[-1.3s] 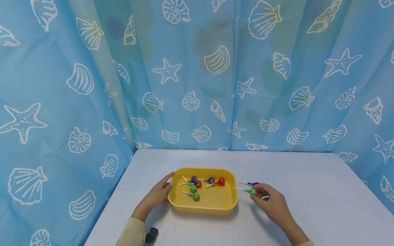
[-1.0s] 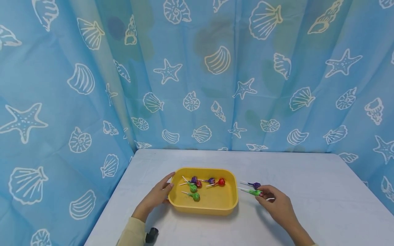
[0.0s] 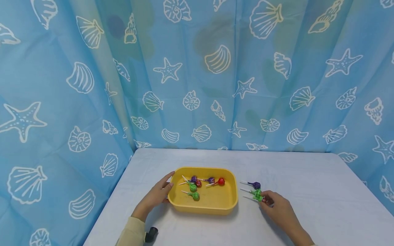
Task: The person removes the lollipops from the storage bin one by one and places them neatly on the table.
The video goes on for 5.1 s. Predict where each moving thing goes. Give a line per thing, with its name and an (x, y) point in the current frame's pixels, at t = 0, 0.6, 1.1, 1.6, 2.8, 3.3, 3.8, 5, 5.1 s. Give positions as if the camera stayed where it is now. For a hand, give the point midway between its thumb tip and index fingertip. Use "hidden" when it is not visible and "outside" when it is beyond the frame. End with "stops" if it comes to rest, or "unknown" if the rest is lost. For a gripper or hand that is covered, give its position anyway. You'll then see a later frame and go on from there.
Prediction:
right hand: (260, 196) (260, 198) (261, 198) (262, 192) (239, 182) (229, 182) (222, 181) stops

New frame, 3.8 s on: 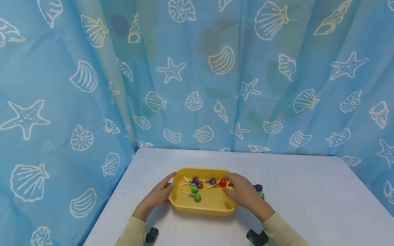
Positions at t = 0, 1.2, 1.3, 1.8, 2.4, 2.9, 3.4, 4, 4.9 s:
red lollipop: (222, 183) (219, 184) (218, 184) (216, 186) (216, 186) (217, 185) (219, 185) (221, 186) (232, 185)
right hand: (224, 182) (224, 183) (224, 184) (220, 183) (219, 183) (219, 185) (220, 185) (222, 185) (233, 184)

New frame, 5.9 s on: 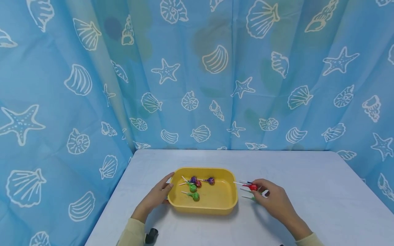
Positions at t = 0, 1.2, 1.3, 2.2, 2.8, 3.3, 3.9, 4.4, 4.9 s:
red lollipop: (252, 187) (261, 205) stops
right hand: (252, 185) (261, 204) (261, 204) (261, 205) (262, 204) (260, 197) (241, 190) (230, 189) (221, 191)

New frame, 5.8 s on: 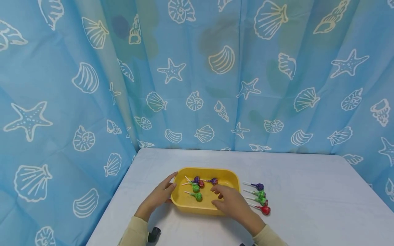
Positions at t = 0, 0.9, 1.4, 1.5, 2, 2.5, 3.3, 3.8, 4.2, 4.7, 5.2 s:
green lollipop: (198, 197) (198, 197) (198, 197) (198, 197) (198, 196) (198, 195) (207, 191) (212, 193) (217, 193) (223, 193) (229, 192)
right hand: (214, 194) (206, 194) (203, 194) (202, 194) (200, 194) (200, 194) (210, 191) (214, 191) (218, 192) (223, 191) (229, 191)

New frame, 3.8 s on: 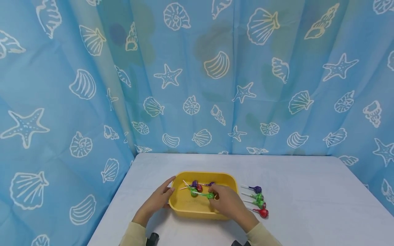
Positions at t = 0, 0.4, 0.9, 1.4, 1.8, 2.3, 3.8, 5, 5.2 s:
green lollipop: (210, 196) (215, 196) (220, 196) (227, 195) (231, 196) (238, 198) (259, 206) (267, 217) (265, 218)
right hand: (211, 194) (215, 195) (221, 195) (227, 194) (231, 195) (238, 197) (258, 202) (264, 214) (263, 216)

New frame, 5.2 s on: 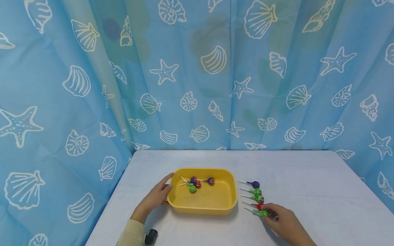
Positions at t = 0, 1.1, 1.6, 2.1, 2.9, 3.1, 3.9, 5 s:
right hand: (261, 210) (261, 211) (260, 206) (252, 199) (241, 190) (237, 187) (224, 181) (214, 178)

